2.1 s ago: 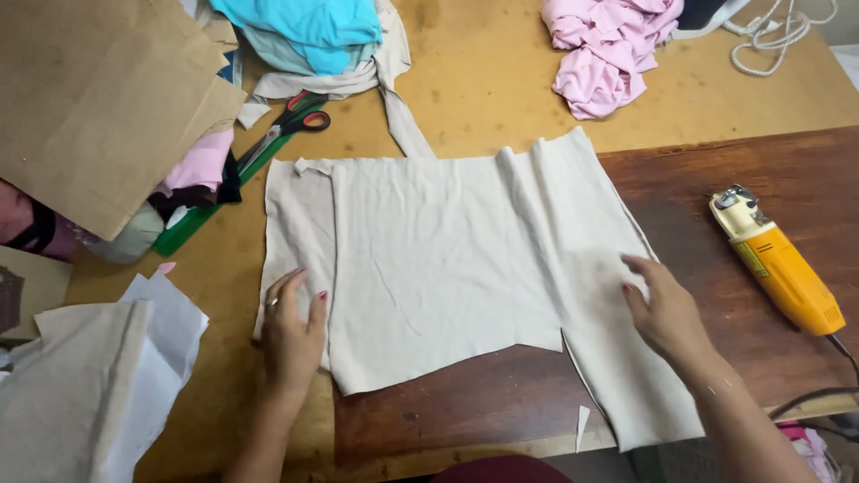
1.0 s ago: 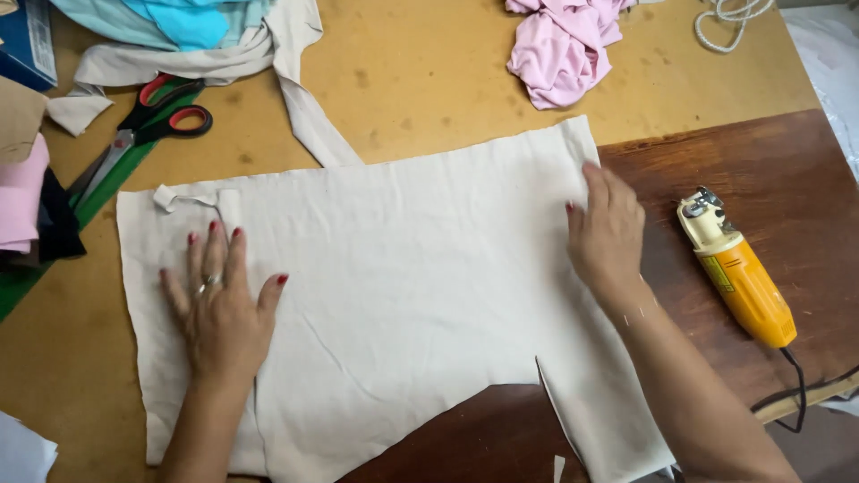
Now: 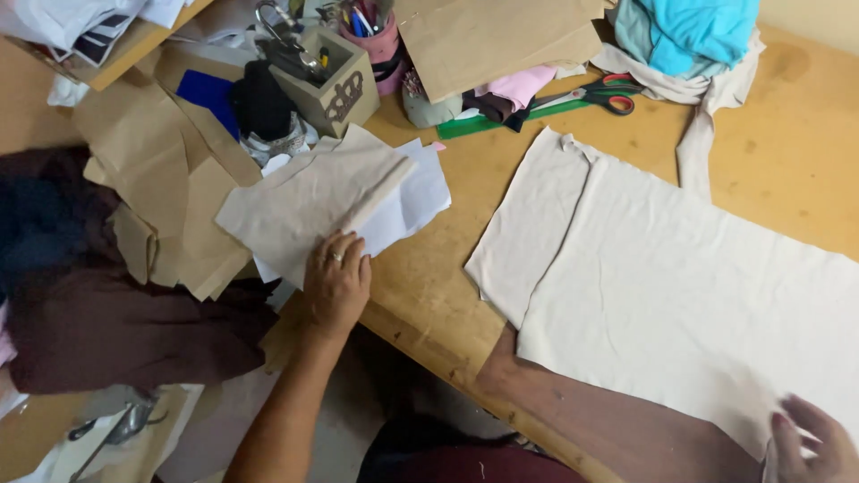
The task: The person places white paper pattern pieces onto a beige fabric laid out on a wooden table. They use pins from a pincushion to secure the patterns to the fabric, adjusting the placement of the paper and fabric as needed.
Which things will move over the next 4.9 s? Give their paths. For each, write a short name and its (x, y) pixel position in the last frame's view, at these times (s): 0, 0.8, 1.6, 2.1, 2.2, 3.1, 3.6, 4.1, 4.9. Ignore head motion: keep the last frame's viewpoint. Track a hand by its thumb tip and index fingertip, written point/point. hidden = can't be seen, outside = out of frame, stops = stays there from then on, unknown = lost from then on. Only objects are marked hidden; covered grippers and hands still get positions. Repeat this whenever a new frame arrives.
smaller white paper pattern piece: hidden (454, 178) (442, 207) (434, 180) (435, 180) (357, 214) (360, 211) (427, 184) (679, 259)
stack of white paper patterns: (400, 204) (461, 189) (440, 195) (429, 191) (425, 195) (379, 197) stops
small cut beige fabric piece: (309, 201) (276, 176) (270, 149) stops
sewing pin: hidden hidden (414, 175) (410, 181) (406, 180) (428, 240) hidden hidden hidden
left hand: (368, 255)/(365, 242) (310, 194)/(303, 183) (405, 173)/(411, 177) (392, 167)/(390, 190) (388, 167)/(385, 192) (319, 167)/(305, 148) (325, 207)/(315, 192) (386, 188)/(378, 159) (627, 290)/(640, 261)
right hand: (753, 422)/(739, 400) (494, 180)/(507, 185) (473, 264)/(476, 252) (411, 183)/(421, 186) (406, 185)/(415, 188) (428, 249)/(434, 238) (387, 257)/(392, 241) (488, 224)/(498, 227) (726, 267)/(769, 256)

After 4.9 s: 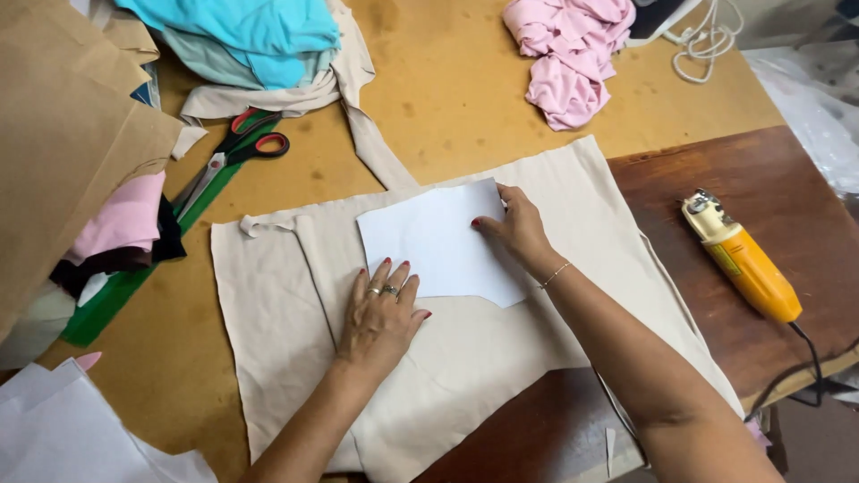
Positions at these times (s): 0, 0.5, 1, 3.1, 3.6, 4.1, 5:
larger white paper pattern piece with folded tab: hidden hidden outside hidden outside (524, 436) (471, 349)
left hand: (426, 312)/(414, 280) (385, 287)/(373, 264) outside unknown
right hand: (475, 223)/(492, 189) (487, 218)/(510, 168) (401, 377)/(393, 374) outside outside/(452, 447) (624, 462)/(601, 458) (499, 233)/(503, 227)

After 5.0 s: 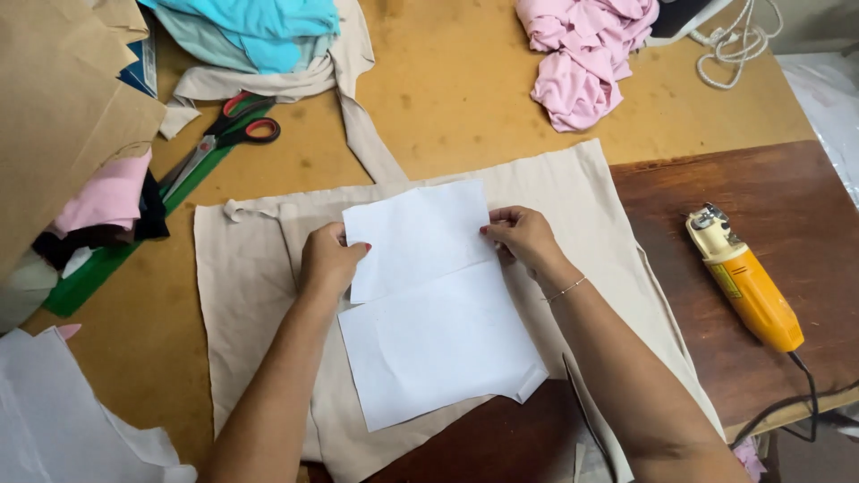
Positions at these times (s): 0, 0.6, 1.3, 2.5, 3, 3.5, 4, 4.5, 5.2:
large beige fabric: (443, 288) (443, 288) (443, 288) (443, 288) (443, 288) (443, 288) (443, 288) (443, 288) (460, 304)
larger white paper pattern piece with folded tab: (436, 342) (436, 342) (419, 353) (545, 301) (561, 290) stops
left hand: (363, 250)/(355, 238) (342, 282)/(352, 285) (348, 408)/(342, 398) (430, 423)/(431, 423) (509, 369)/(521, 359) (512, 358)/(532, 356) (488, 351)/(508, 349) (340, 368)/(341, 350) (317, 291)/(310, 295)
right hand: (486, 230)/(491, 224) (477, 260)/(480, 235) (500, 361)/(506, 323) (608, 301)/(601, 294) (620, 294)/(616, 283) (622, 296)/(614, 275) (634, 284)/(637, 264) (626, 280)/(621, 258) (477, 267)/(483, 246)

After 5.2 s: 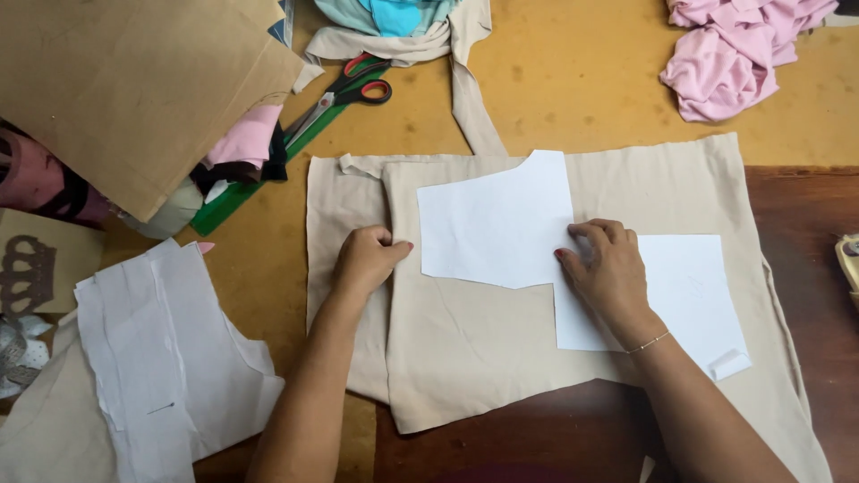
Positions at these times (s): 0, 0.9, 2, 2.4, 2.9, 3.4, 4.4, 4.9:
large beige fabric: (537, 288) (522, 263) (522, 263) (522, 263) (522, 263) (522, 263) (537, 295) (547, 231)
smaller white paper pattern piece: (499, 224) (494, 223) (490, 209) (490, 209) (490, 209) (490, 209) (493, 223) hidden
larger white paper pattern piece with folded tab: (658, 298) (658, 298) (658, 298) (658, 298) (658, 298) (652, 304) (655, 290) (669, 275)
left hand: (403, 249)/(396, 252) (452, 245)/(450, 217) (517, 305)/(508, 261) (498, 297)/(498, 259) (502, 304)/(498, 260) (456, 257)/(437, 228) (431, 240)/(401, 217) unknown
right hand: (566, 252)/(576, 231) (571, 257)/(576, 233) (712, 470)/(725, 458) (701, 466)/(704, 467) outside (744, 373)/(754, 355) (724, 285)/(745, 272) unknown

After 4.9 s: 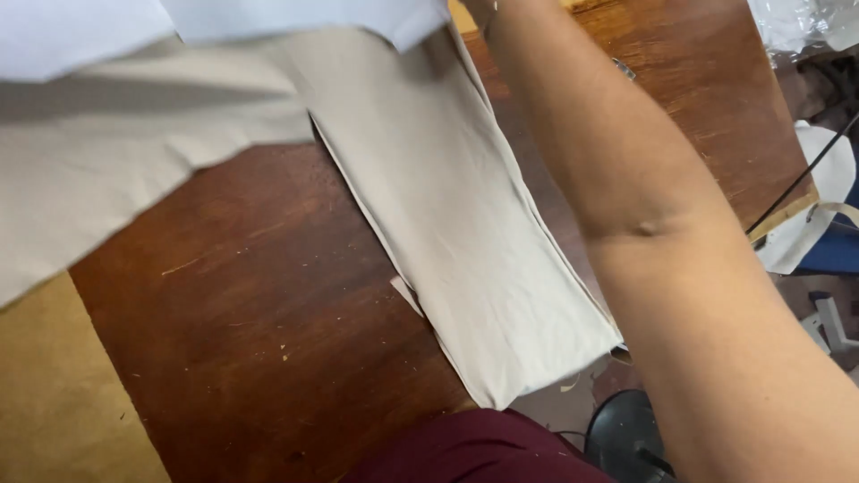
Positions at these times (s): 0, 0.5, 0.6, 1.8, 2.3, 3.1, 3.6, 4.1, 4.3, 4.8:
large beige fabric: (310, 173) (255, 57) (255, 57) (253, 111) (277, 331) (299, 305) (318, 272) (318, 272) (293, 298) (301, 290)
smaller white paper pattern piece: hidden hidden hidden (194, 232) (194, 232) (194, 232) (194, 232) (194, 232) (194, 232) (208, 216)
larger white paper pattern piece with folded tab: (455, 176) (452, 155) (451, 151) (591, 309) (542, 297) (412, 265) stops
long beige fabric strip: (134, 40) (134, 40) (134, 40) (134, 40) (134, 40) (134, 40) (134, 40) outside outside hidden

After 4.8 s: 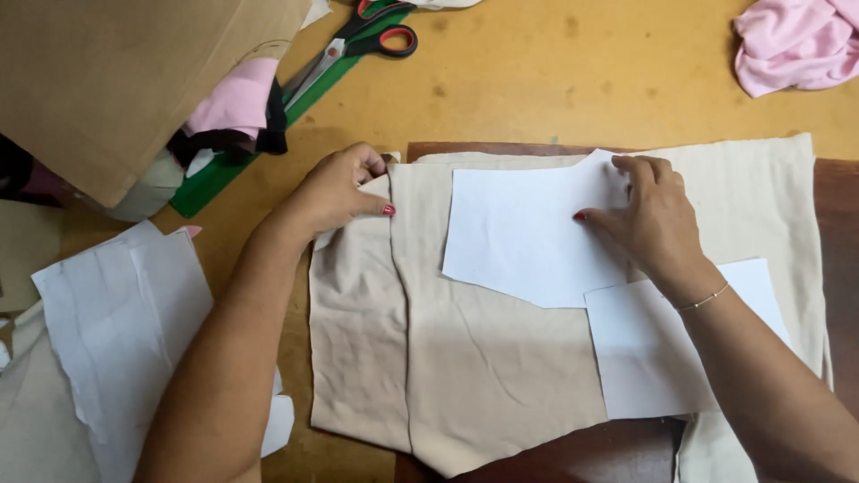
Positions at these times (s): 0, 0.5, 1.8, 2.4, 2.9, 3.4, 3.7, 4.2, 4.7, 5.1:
smaller white paper pattern piece: (534, 231) (532, 235) (504, 233) (509, 238) (502, 236) (496, 232) stops
larger white paper pattern piece with folded tab: (671, 346) (671, 346) (671, 346) (671, 346) (671, 346) (671, 346) (671, 346) (680, 334) (794, 364) (687, 417)
left hand: (393, 203)/(387, 171) (415, 207)/(388, 181) (412, 195)/(394, 176) (423, 263)/(427, 272) (426, 280)/(428, 284) (414, 280)/(420, 281) (421, 291)/(419, 285) (426, 373)/(427, 369) (410, 417)/(415, 418) outside/(484, 399)
right hand: (585, 218)/(619, 165) (585, 214)/(618, 171) (582, 207)/(613, 160) (597, 280)/(582, 279) (601, 263)/(583, 261) (599, 270)/(573, 265) (657, 290)/(647, 279) (719, 336)/(792, 316) outside outside

